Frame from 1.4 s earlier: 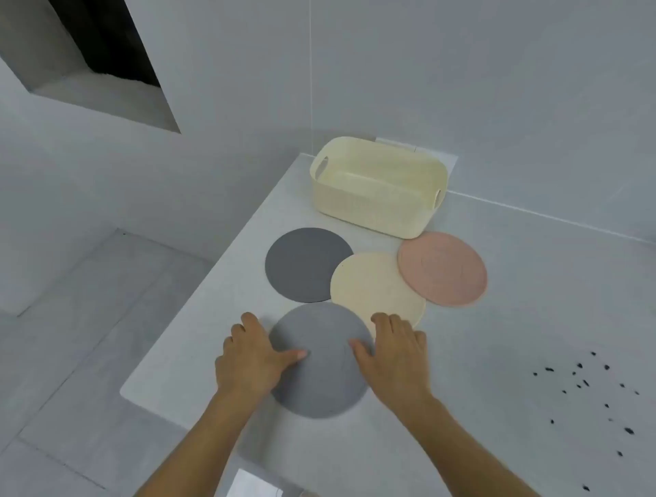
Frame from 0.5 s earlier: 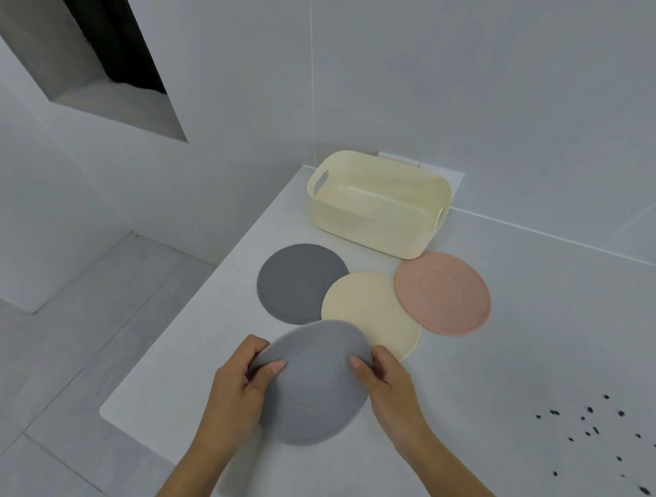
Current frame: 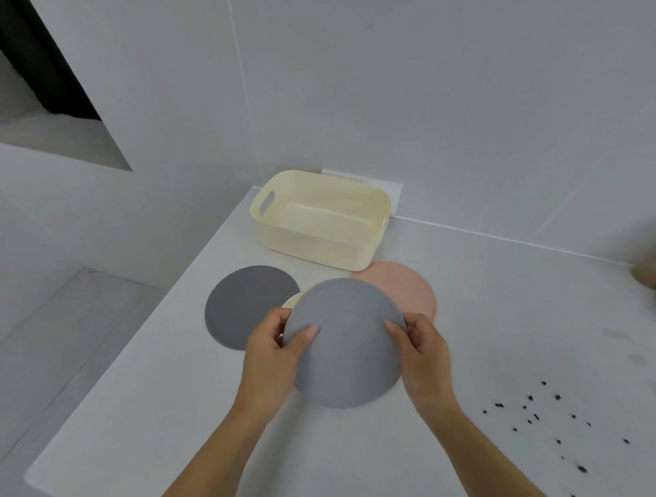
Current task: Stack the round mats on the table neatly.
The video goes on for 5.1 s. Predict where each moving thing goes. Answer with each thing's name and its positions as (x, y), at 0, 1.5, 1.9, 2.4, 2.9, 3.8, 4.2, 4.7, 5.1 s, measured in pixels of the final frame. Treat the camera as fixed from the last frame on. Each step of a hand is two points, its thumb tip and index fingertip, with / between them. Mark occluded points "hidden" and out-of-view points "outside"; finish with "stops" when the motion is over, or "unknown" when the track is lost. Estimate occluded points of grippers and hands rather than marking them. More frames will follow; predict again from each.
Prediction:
light gray round mat: (345, 342) (391, 305) (399, 308) (355, 322) (319, 329) (327, 334) (324, 314) (319, 314) (276, 285)
pink round mat: (403, 290) (403, 290) (396, 290) (386, 290) (351, 293) (346, 295) (348, 306) (343, 304) hidden
cream round mat: (292, 301) (292, 301) (292, 301) (292, 301) hidden hidden (310, 273) (311, 275) hidden
left hand: (315, 325)/(310, 324) (365, 286)/(344, 280) (365, 268)/(358, 280) (322, 295)/(316, 292) (289, 308)/(282, 307) (301, 319)/(297, 312) (300, 318)/(294, 311) (294, 316)/(292, 309) (253, 276)/(242, 268)
right hand: (388, 322)/(387, 330) (415, 284)/(428, 288) (429, 282)/(434, 287) (388, 294)/(393, 295) (352, 300)/(360, 300) (352, 315)/(364, 309) (344, 314)/(360, 294) (347, 322)/(355, 309) (306, 277)/(320, 257)

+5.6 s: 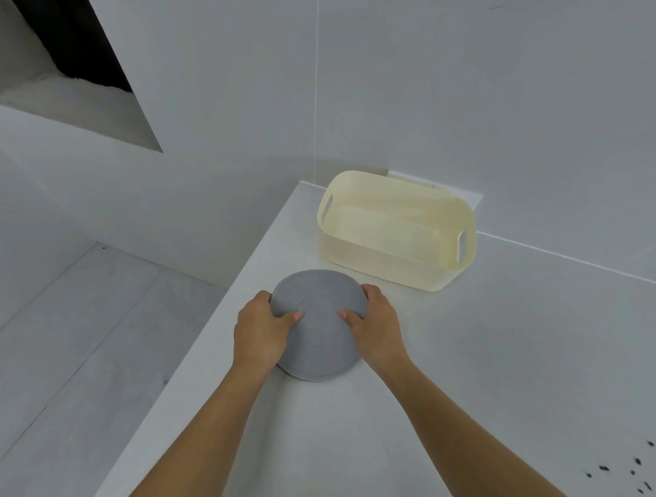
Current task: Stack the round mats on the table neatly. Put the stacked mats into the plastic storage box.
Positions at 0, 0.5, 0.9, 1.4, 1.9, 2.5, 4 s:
light gray round mat: (319, 325) (320, 328) (320, 328) (331, 320) (331, 320) (377, 273) (391, 235)
dark gray round mat: (313, 326) (313, 326) (293, 280) (325, 281) (331, 285) hidden hidden
left hand: (299, 306)/(279, 311) (306, 320)/(264, 303) (305, 316)/(277, 304) (310, 327)/(295, 309) (311, 324)/(302, 303) (327, 269)/(333, 262) (358, 225)/(358, 215)
right hand: (343, 305)/(354, 288) (344, 312)/(362, 296) (343, 311)/(361, 298) (352, 323)/(373, 290) (354, 317)/(368, 306) (413, 268)/(423, 257) (410, 247)/(421, 243)

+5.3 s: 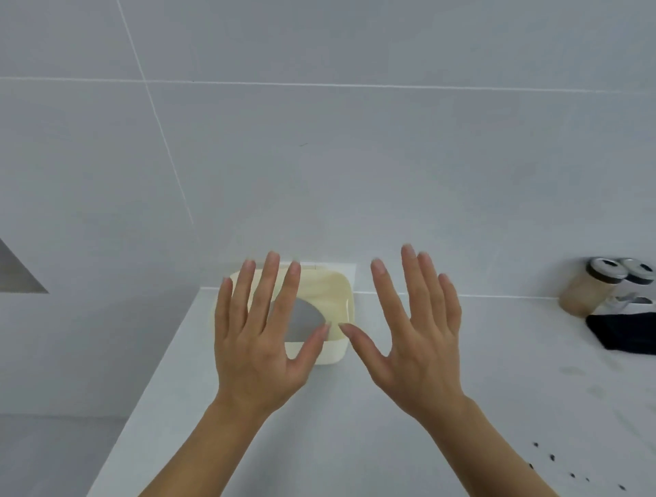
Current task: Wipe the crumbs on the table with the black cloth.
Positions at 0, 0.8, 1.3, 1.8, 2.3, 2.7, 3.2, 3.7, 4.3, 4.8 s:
black cloth: (625, 333) (625, 333) (625, 333) (625, 333) (625, 333) (625, 333) (635, 332) outside outside outside
left hand: (320, 314)/(289, 256) (577, 350)/(544, 287) outside/(652, 290) outside outside/(634, 282) (631, 332)/(599, 309) (602, 330)/(599, 305) outside outside (653, 327)/(655, 333)
right hand: (349, 311)/(380, 252) outside outside outside outside (651, 344)/(639, 308) (645, 325)/(624, 317) outside outside outside

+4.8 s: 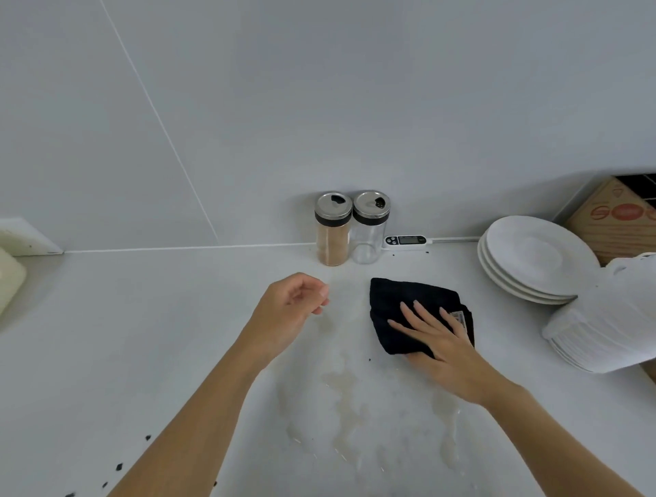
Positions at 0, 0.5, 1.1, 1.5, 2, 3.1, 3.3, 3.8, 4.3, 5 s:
black cloth: (418, 316) (391, 385) (383, 431) (390, 307) (284, 334) outside outside outside (519, 441) outside
left hand: (325, 286)/(330, 293) (278, 339)/(250, 310) (276, 359)/(243, 322) (227, 362)/(203, 335) outside outside outside outside outside outside
right hand: (405, 351)/(385, 317) (388, 433)/(353, 389) (394, 470)/(364, 441) (391, 287)/(379, 299) (253, 379)/(239, 349) outside outside outside (505, 463)/(481, 434) outside

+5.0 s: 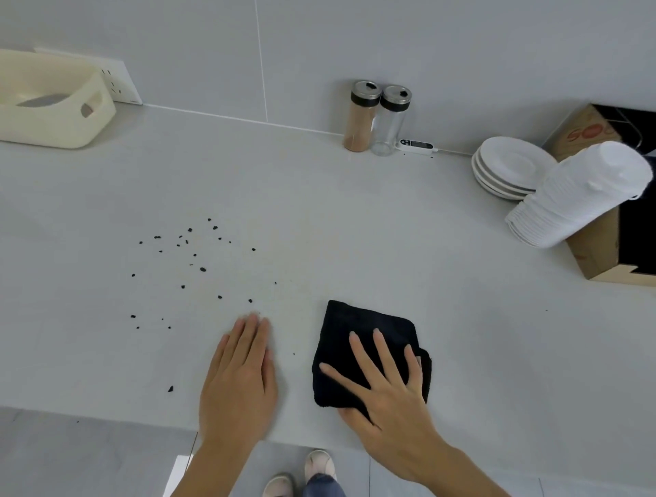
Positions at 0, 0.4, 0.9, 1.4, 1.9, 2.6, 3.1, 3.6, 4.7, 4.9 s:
black cloth: (370, 359) (439, 348) (463, 377) (346, 376) (340, 371) (270, 366) (247, 377) (189, 335) (179, 239) (237, 186)
left hand: (264, 347)/(260, 325) (266, 347)/(258, 326) (262, 353)/(258, 327) (262, 359)/(259, 326) (240, 334)/(241, 333) (238, 368)/(219, 366) (190, 413)/(184, 407) (107, 341)/(116, 328) (84, 195)/(96, 206) (49, 216)/(56, 220)
right hand: (339, 410)/(322, 365) (473, 319)/(448, 324) (423, 389)/(409, 359) (304, 388)/(309, 339) (306, 387)/(296, 351) (203, 415)/(235, 357) (228, 443)/(199, 400) (146, 380)/(141, 343) (182, 242)/(176, 214) (247, 158)/(237, 157)

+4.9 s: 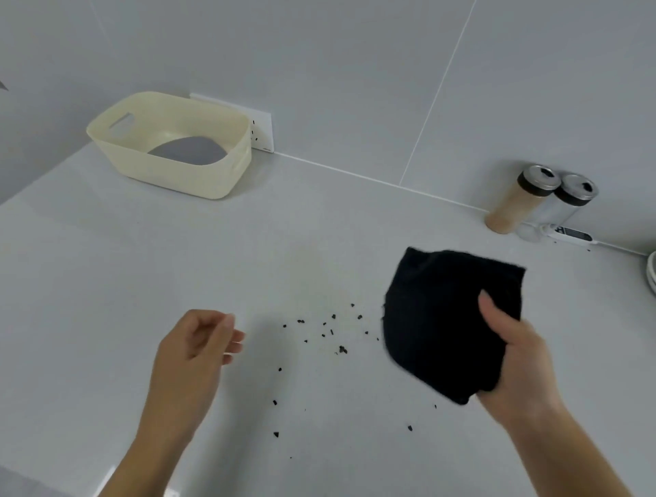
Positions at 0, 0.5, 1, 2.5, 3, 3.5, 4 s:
black cloth: (451, 320) (397, 292) (284, 355) (444, 431) (567, 474) outside outside
left hand: (229, 315)/(236, 321) (203, 357)/(180, 320) (191, 355)/(181, 322) (386, 404)/(363, 363) (522, 443)/(470, 391) (629, 482)/(557, 423) (619, 479)/(546, 420)
right hand: (475, 293)/(449, 280) (360, 290)/(359, 266) (255, 406)/(224, 373) (375, 436)/(373, 384) (491, 460)/(488, 403) (589, 490)/(583, 436) (605, 490)/(590, 438)

